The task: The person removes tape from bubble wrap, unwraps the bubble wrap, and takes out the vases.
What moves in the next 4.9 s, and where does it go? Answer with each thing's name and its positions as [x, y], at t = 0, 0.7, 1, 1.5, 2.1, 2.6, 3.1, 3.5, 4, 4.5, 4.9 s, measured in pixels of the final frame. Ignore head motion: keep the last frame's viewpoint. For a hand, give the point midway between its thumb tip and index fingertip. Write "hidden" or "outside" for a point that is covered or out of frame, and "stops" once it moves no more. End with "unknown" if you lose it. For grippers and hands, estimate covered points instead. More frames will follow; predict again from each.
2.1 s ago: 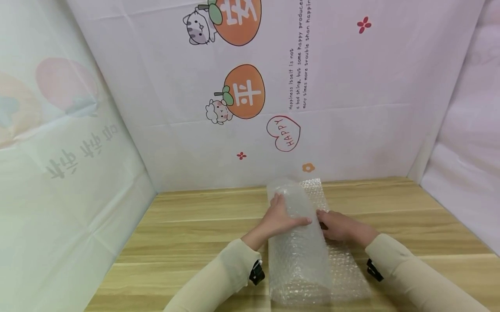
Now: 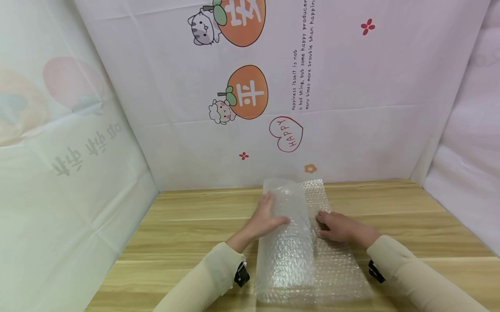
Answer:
clear bubble wrap sheet: [302, 244] [303, 244] [302, 244] [301, 244] [299, 244] [296, 244] [293, 244] [290, 245] [288, 245] stops
left hand: [286, 205] [299, 211] [300, 213] [296, 210] [283, 208] [269, 208] [255, 212] [248, 215] [239, 218] stops

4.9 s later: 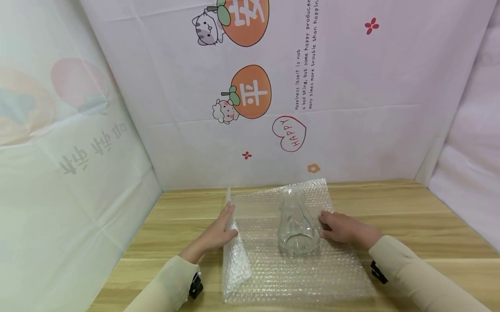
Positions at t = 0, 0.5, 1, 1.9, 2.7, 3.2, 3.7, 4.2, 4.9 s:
clear bubble wrap sheet: [288, 244] [288, 245] [286, 245] [279, 245] stops
left hand: [240, 218] [238, 217] [231, 217] [221, 228] [220, 238] [225, 240] [228, 239] unknown

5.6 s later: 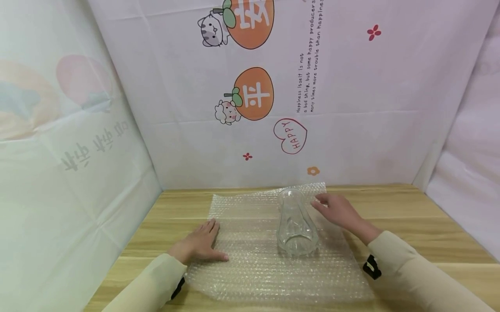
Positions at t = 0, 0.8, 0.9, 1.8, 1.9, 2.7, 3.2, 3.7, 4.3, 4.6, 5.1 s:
clear glass vase: [297, 225] [297, 225] [297, 225] [296, 225] [296, 225] [297, 225] [297, 225] [299, 224] [306, 205] [311, 198] [323, 188]
right hand: [318, 200] [312, 199] [311, 199] [300, 204] [298, 206] [294, 208] [294, 209] [298, 209] [308, 192] [317, 183] [328, 174]

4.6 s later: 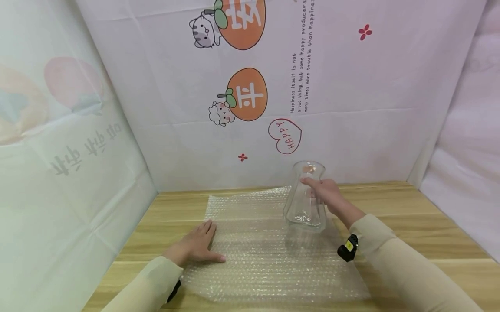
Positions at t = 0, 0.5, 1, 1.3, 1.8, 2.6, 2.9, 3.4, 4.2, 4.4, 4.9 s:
clear glass vase: [306, 198] [317, 187] [328, 182] [336, 180] [352, 173] [388, 177] [398, 181] [408, 189] [415, 197] stops
right hand: [311, 182] [322, 174] [331, 169] [339, 166] [356, 165] [391, 169] [401, 172] [412, 179] [420, 186] stops

